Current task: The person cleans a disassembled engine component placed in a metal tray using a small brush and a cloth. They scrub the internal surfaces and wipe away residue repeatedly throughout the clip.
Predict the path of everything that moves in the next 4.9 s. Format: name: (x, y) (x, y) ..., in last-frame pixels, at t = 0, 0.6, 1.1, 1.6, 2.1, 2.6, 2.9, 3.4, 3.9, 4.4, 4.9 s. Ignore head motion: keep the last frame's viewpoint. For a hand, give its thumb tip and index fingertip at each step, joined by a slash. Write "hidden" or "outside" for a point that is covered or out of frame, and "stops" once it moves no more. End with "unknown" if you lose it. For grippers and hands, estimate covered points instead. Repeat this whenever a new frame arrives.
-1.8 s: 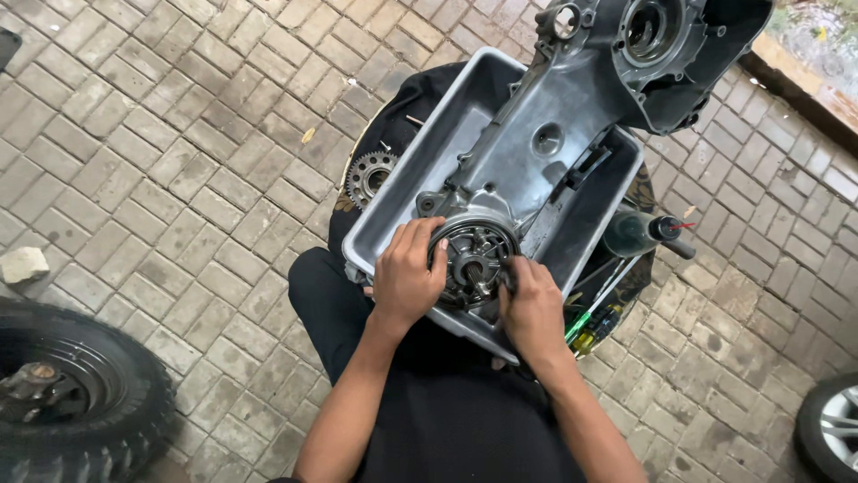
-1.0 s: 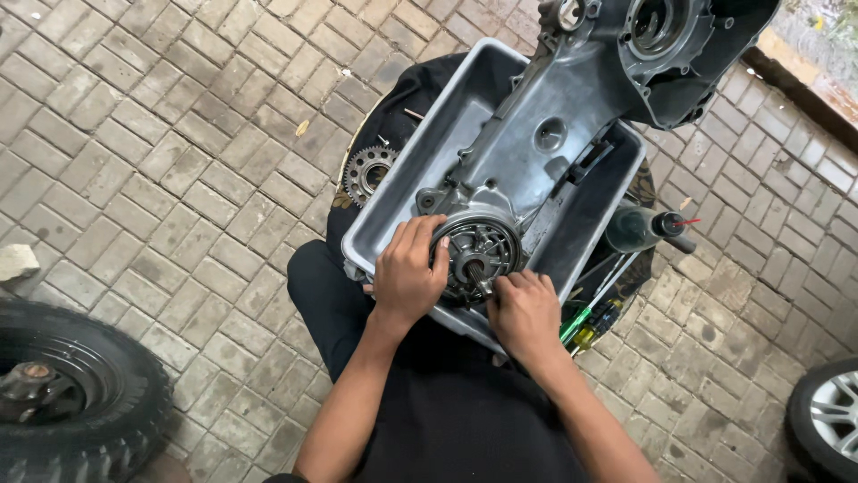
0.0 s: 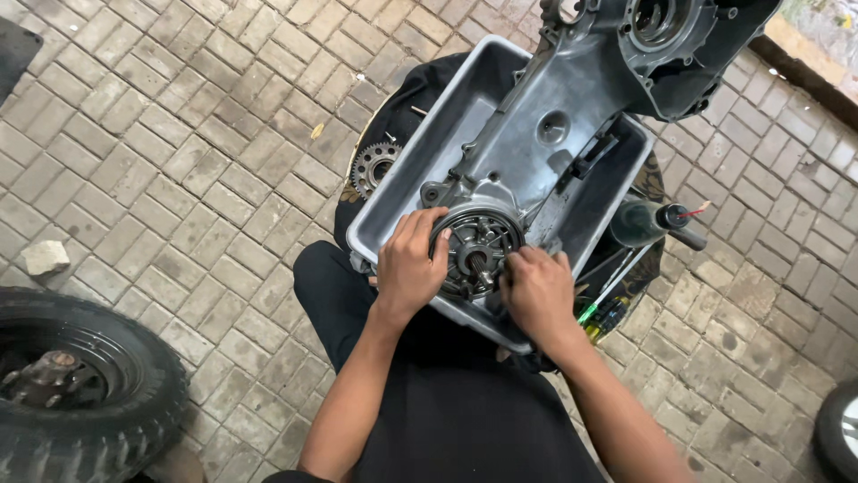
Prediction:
grey cloth rag: (508, 278) (501, 272) (492, 288) (489, 292) (489, 294) (490, 289) (486, 292) (489, 290) (485, 294) (484, 294) (508, 280)
right hand: (505, 279)/(512, 275) (503, 273)/(499, 260) (492, 299)/(498, 296) (487, 305)/(495, 308) (493, 304)/(494, 305) (485, 299)/(498, 294) (484, 294)/(493, 298) (493, 296)/(497, 291) (484, 299)/(492, 299) (484, 304)/(493, 304) (505, 293)/(502, 279)

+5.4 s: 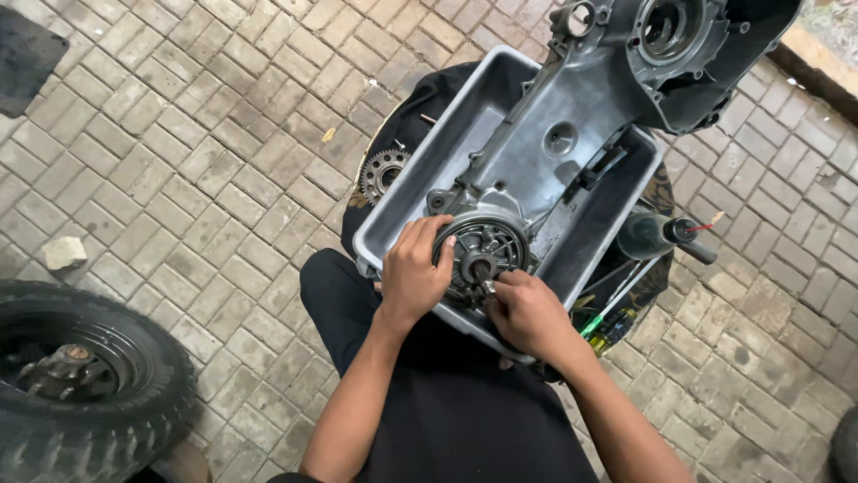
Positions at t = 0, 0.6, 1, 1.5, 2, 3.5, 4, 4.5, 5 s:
grey cloth rag: (493, 298) (493, 297) (493, 298) (547, 292) (513, 293) (507, 336) (534, 350) (547, 291) (512, 251)
left hand: (452, 238)/(451, 220) (452, 237)/(453, 220) (452, 237)/(453, 220) (452, 239)/(451, 221) (451, 238)/(452, 221) (492, 318)/(496, 316) (487, 351)/(484, 358) (481, 328)/(490, 333) (444, 232)/(437, 217)
right hand: (492, 304)/(502, 310) (492, 301)/(500, 308) (489, 303)/(502, 311) (543, 303)/(542, 287) (512, 310)/(511, 292) (502, 357)/(510, 349) (566, 338)/(564, 349) (546, 286)/(539, 293) (518, 264)/(507, 233)

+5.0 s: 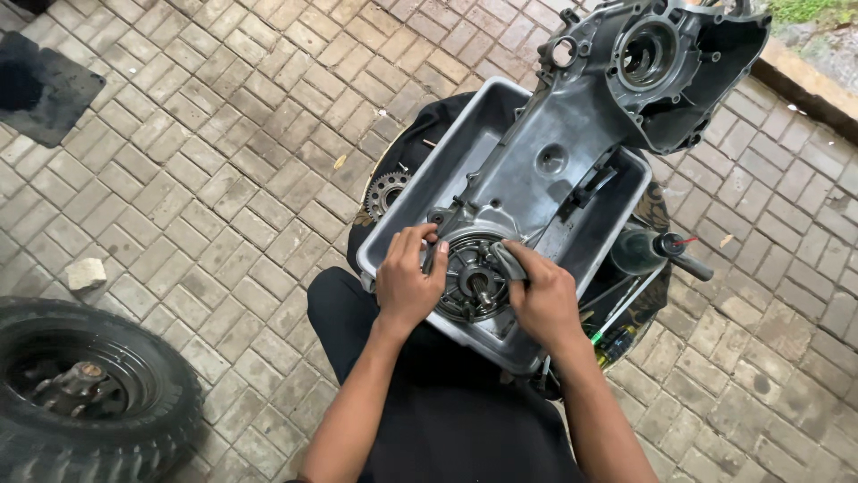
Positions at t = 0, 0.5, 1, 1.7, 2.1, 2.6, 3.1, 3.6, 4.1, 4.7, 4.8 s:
grey metal engine crankcase: (555, 157) (556, 154) (551, 150) (544, 150) (548, 150) (548, 151) (550, 150) (544, 146) (538, 146) (536, 151) (535, 152)
grey cloth rag: (509, 263) (507, 308) (482, 311) (475, 308) (477, 305) (497, 297) (590, 281) hidden hidden hidden hidden
thin metal-handled brush: hidden hidden hidden hidden hidden hidden hidden hidden (591, 346) (510, 340) (513, 343)
left hand: (443, 244)/(437, 230) (448, 248)/(443, 240) (441, 231)/(439, 225) (435, 222)/(434, 217) (435, 223)/(434, 218) (436, 228)/(434, 222) (430, 222)/(432, 218) (436, 233)/(432, 241) (433, 234)/(433, 240) stops
right hand: (516, 275)/(504, 246) (518, 321)/(506, 306) (492, 330)/(484, 319) (478, 317)/(476, 302) (481, 321)/(479, 310) (505, 310)/(502, 299) (600, 294)/(601, 273) (550, 346)/(560, 352) (572, 348)/(595, 318) (478, 343)/(483, 331) (483, 340)/(490, 337)

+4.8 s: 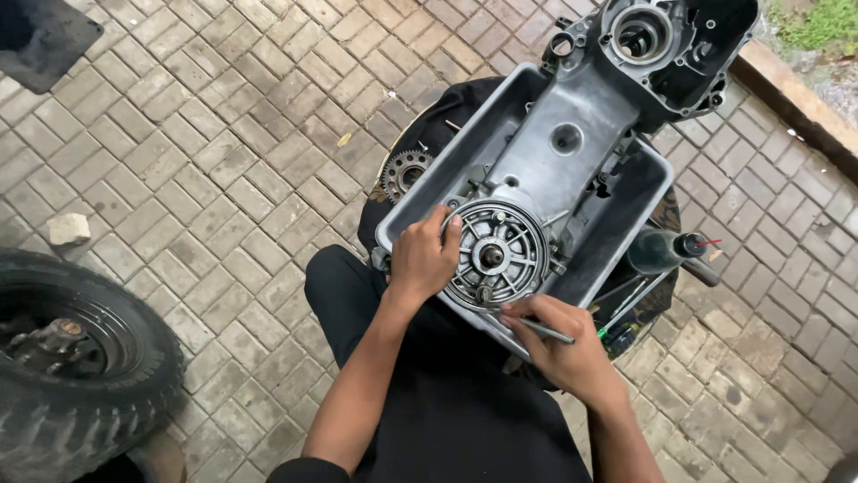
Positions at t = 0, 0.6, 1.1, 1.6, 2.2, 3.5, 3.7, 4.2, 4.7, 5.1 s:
thin metal-handled brush: (535, 326) (532, 315) (549, 317) (535, 309) (526, 316) (519, 320) (524, 332) (504, 326) (524, 334) (523, 325)
left hand: (456, 219)/(453, 215) (455, 217)/(454, 221) (451, 216)/(452, 225) (452, 215)/(451, 225) (452, 215)/(451, 225) (446, 216)/(447, 223) (447, 215)/(442, 226) (446, 213)/(439, 226) (447, 218)/(440, 223) (452, 216)/(446, 225)
right hand: (505, 321)/(511, 319) (497, 312)/(505, 315) (517, 315)/(520, 315) (506, 307)/(511, 314) (494, 311)/(495, 317) (490, 313)/(492, 306) (518, 332)/(518, 313) (497, 327)/(494, 327) (509, 330)/(520, 341) (501, 330)/(514, 331)

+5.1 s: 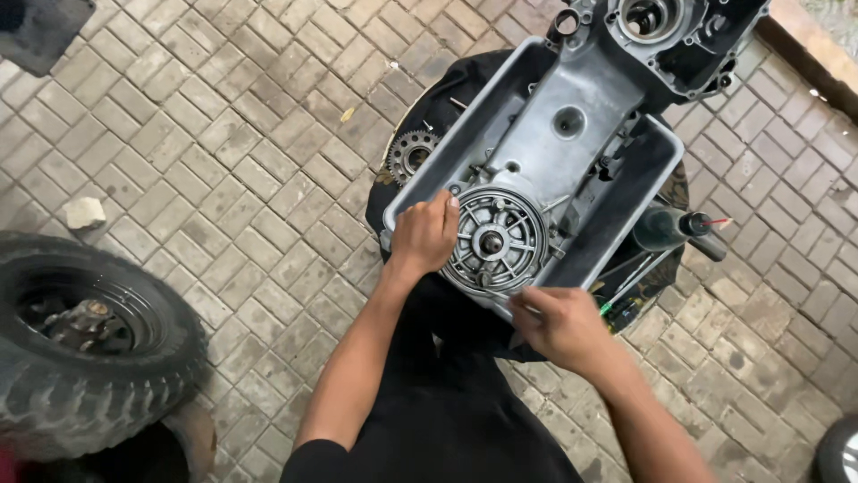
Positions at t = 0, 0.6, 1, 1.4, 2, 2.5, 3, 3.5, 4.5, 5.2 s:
thin metal-handled brush: (526, 307) (486, 284) (503, 269) (503, 283) (487, 290) (491, 282) (501, 272) (512, 261) (515, 265) (483, 267)
right hand: (504, 312)/(516, 313) (478, 285)/(482, 284) (489, 264)/(486, 259) (490, 271)/(486, 264) (471, 285)/(464, 273) (476, 276)/(470, 264) (489, 264)/(486, 258) (491, 258)/(491, 259) (491, 259)/(493, 257) (467, 264)/(464, 253)

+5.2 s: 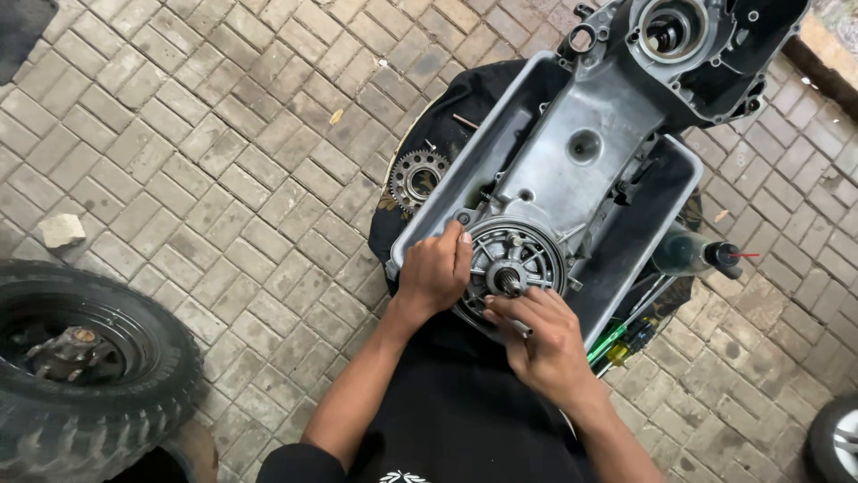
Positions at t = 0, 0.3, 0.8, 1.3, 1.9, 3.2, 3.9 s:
thin metal-handled brush: (508, 319) (501, 327) (519, 320) (521, 327) (519, 357) (525, 351) (551, 339)
right hand: (491, 315)/(487, 305) (488, 319)/(486, 315) (516, 313)/(502, 308) (519, 321)/(499, 310) (498, 345)/(489, 336) (507, 337)/(496, 327) (515, 320)/(513, 313)

